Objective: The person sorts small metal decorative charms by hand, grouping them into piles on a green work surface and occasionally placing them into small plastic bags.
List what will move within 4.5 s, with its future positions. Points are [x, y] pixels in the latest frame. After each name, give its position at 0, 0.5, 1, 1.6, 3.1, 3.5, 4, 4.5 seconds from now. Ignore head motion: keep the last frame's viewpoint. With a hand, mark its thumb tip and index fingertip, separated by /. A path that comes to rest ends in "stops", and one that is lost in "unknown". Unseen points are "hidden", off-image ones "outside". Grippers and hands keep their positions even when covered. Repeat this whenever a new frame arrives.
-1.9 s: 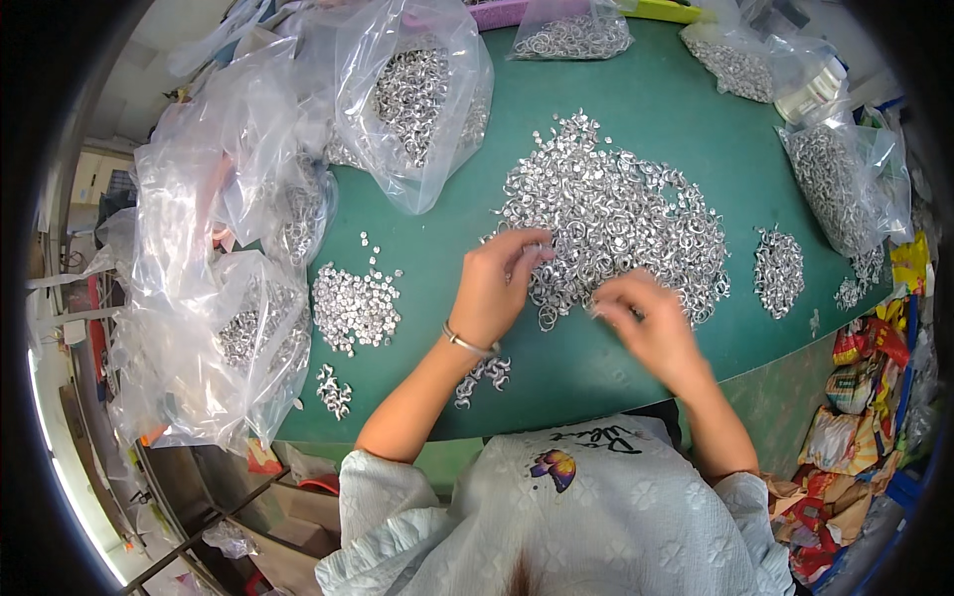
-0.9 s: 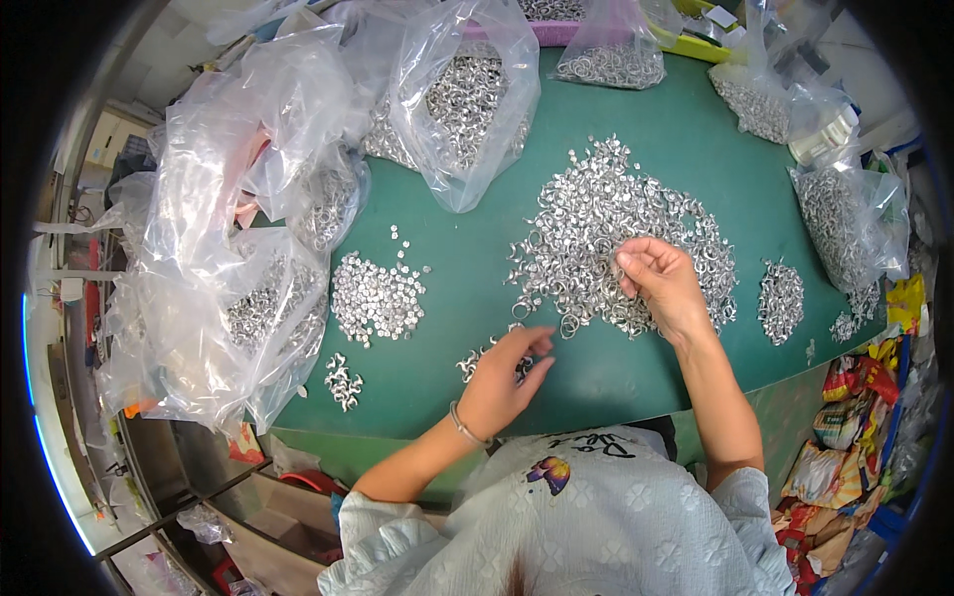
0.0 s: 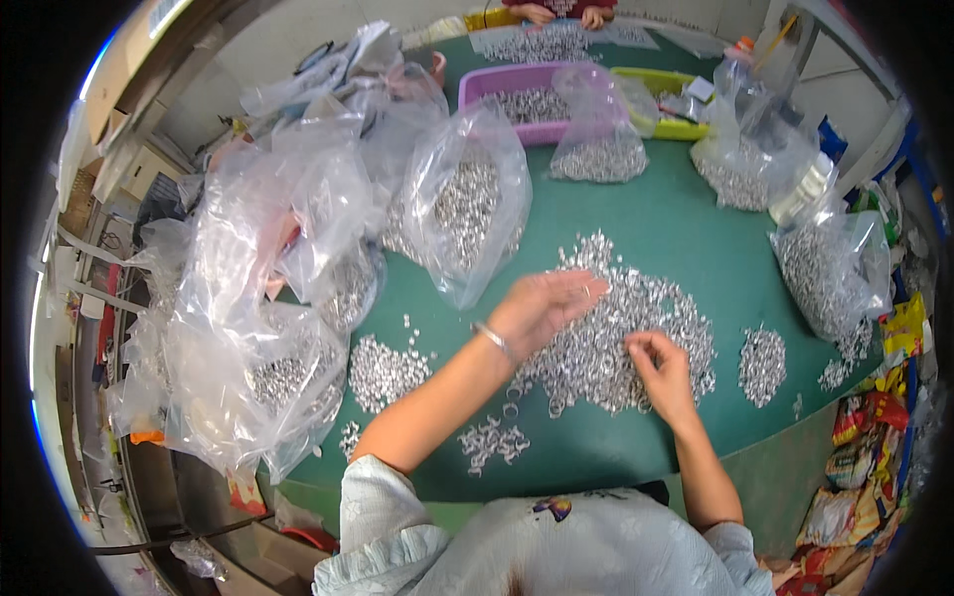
left hand: [581, 287]/[587, 273] [570, 247]/[582, 222] [543, 360]/[561, 338] [575, 308]/[576, 300] [504, 446]/[504, 428] [524, 408]/[526, 386] [535, 366]/[543, 339] [542, 324]/[549, 310]
right hand: [630, 349]/[627, 342] [650, 350]/[650, 340] [582, 385]/[589, 343] [608, 321]/[605, 311] [630, 379]/[637, 365] [576, 393]/[566, 369] [620, 340]/[628, 322] [640, 361]/[645, 344]

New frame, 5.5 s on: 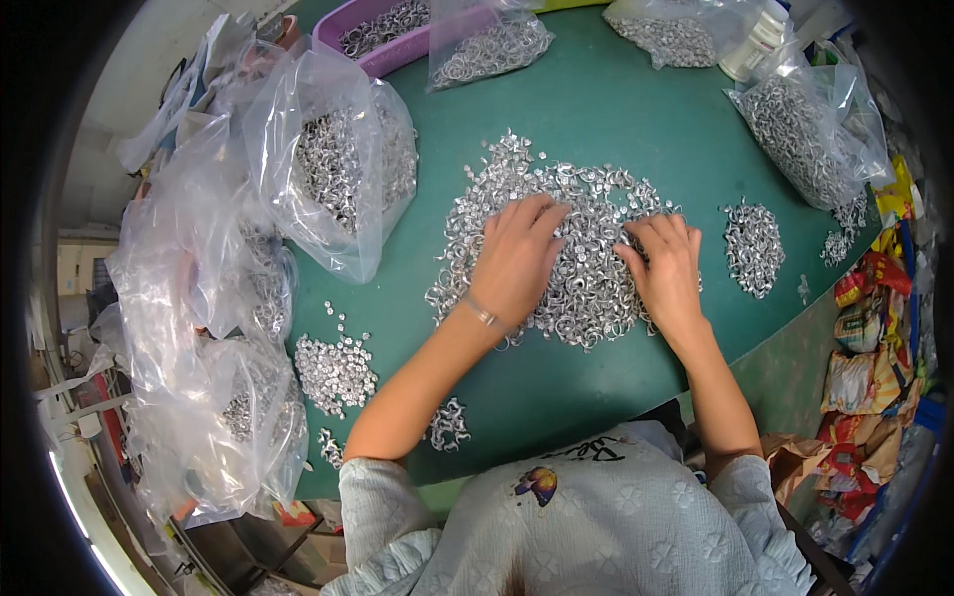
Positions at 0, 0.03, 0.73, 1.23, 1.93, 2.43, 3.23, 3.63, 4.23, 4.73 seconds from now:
small curved silver charm: hidden hidden [532, 369] [525, 380] [514, 396] stops
left hand: [551, 244]/[562, 219] [555, 235]/[565, 211] [527, 373]/[538, 353] [492, 388]/[500, 368] [527, 266]/[536, 257] [509, 292]/[520, 279] [524, 393]/[530, 367] [490, 408]/[491, 394] [531, 222]/[531, 210] [516, 345]/[522, 334]
right hand: [625, 247]/[631, 236] [623, 247]/[629, 236] [542, 371]/[545, 362] [596, 321]/[602, 316] [598, 283]/[592, 270] [614, 261]/[608, 250] [537, 387]/[542, 379] [548, 330]/[531, 292] [565, 215]/[575, 211] [553, 335]/[552, 326]

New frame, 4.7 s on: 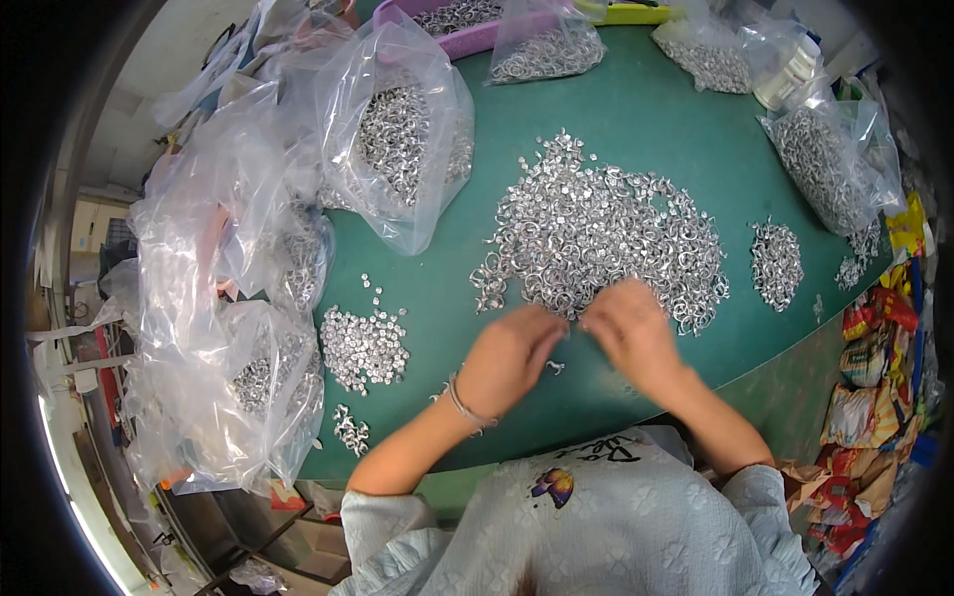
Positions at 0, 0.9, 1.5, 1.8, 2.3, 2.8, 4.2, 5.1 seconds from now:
left hand: [554, 335]/[561, 324] [551, 262]/[550, 238] [544, 233]/[551, 219] [533, 285]/[541, 266] [552, 385]/[559, 367] [541, 393]/[541, 375] [532, 391]/[537, 374] [583, 268]/[613, 243]
right hand: [590, 328]/[590, 319] [587, 303]/[591, 289] [666, 226]/[664, 213] [631, 224]/[626, 218] [582, 361]/[586, 361] [642, 245]/[641, 236] [679, 271]/[680, 263] [635, 240]/[632, 217]

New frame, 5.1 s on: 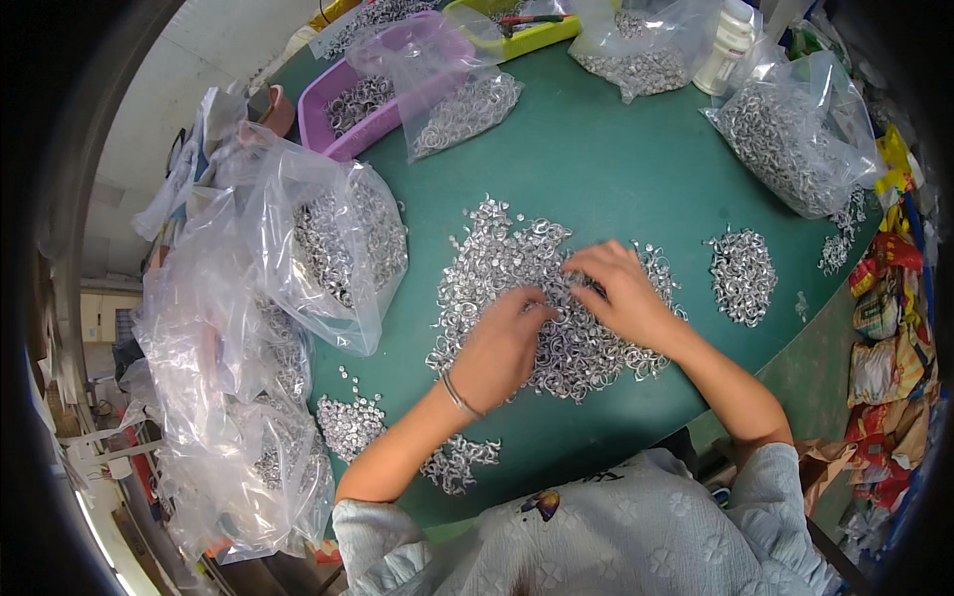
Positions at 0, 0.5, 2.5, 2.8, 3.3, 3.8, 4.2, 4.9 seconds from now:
large heap of silver charms: [549, 305] [551, 313] [536, 305] [529, 309] [531, 309] [531, 309] [543, 302] [537, 313]
left hand: [526, 334]/[552, 303] [524, 269]/[544, 247] [505, 372]/[497, 329] [501, 315]/[504, 298] [487, 332]/[472, 292] [549, 352]/[565, 321] [502, 366]/[518, 340] [567, 327]/[577, 311]
right hand: [577, 292]/[570, 268] [578, 240]/[575, 222] [524, 383]/[505, 351] [541, 318]/[548, 302] [572, 304]/[572, 282] [574, 403]/[564, 384] [552, 421]/[544, 365] [599, 315]/[596, 303]

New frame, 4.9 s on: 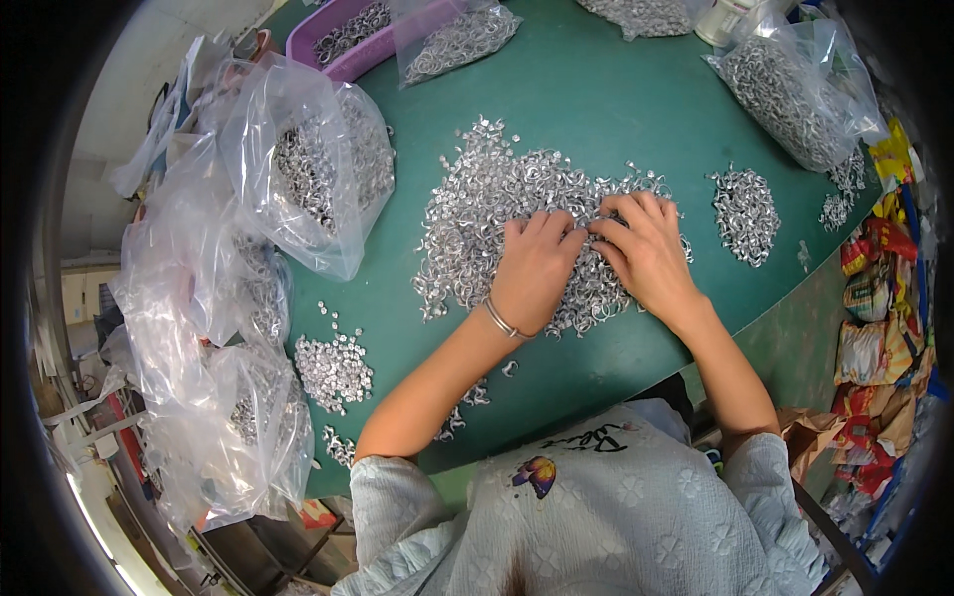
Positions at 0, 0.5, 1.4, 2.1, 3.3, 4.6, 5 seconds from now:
large heap of silver charms: [537, 234] [540, 234] [550, 229] [556, 226] [544, 233] [542, 227] [536, 230]
left hand: [567, 253]/[578, 235] [542, 267]/[546, 249] [586, 303]/[595, 270] [557, 314]/[566, 281] [506, 386]/[518, 361] [575, 283]/[580, 252] [552, 317]/[557, 288]
right hand: [602, 241]/[599, 227] [646, 232]/[648, 221] [608, 308]/[611, 286] [681, 295]/[691, 283] [642, 219]/[645, 209] [685, 221]/[683, 215] [664, 252]/[675, 248]

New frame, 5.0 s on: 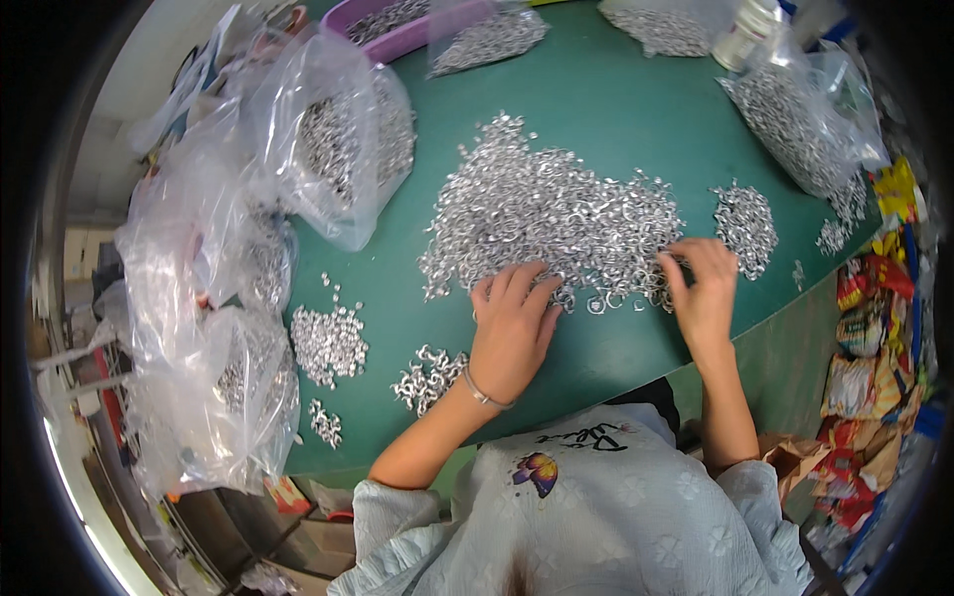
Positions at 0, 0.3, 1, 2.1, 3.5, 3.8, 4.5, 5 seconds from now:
left hand: [551, 310]/[558, 280] [520, 369]/[514, 335] [484, 369]/[474, 355] [543, 288]/[567, 252] [555, 280]/[574, 236] [578, 267]/[605, 238] [510, 236]/[522, 200] [505, 206]/[514, 177]
right hand: [663, 257]/[674, 253] [538, 358]/[546, 352] [557, 272]/[548, 254] [582, 228]/[574, 217] [588, 255]/[586, 229] [629, 245]/[620, 221] [553, 176]/[556, 165] [574, 184]/[564, 174]

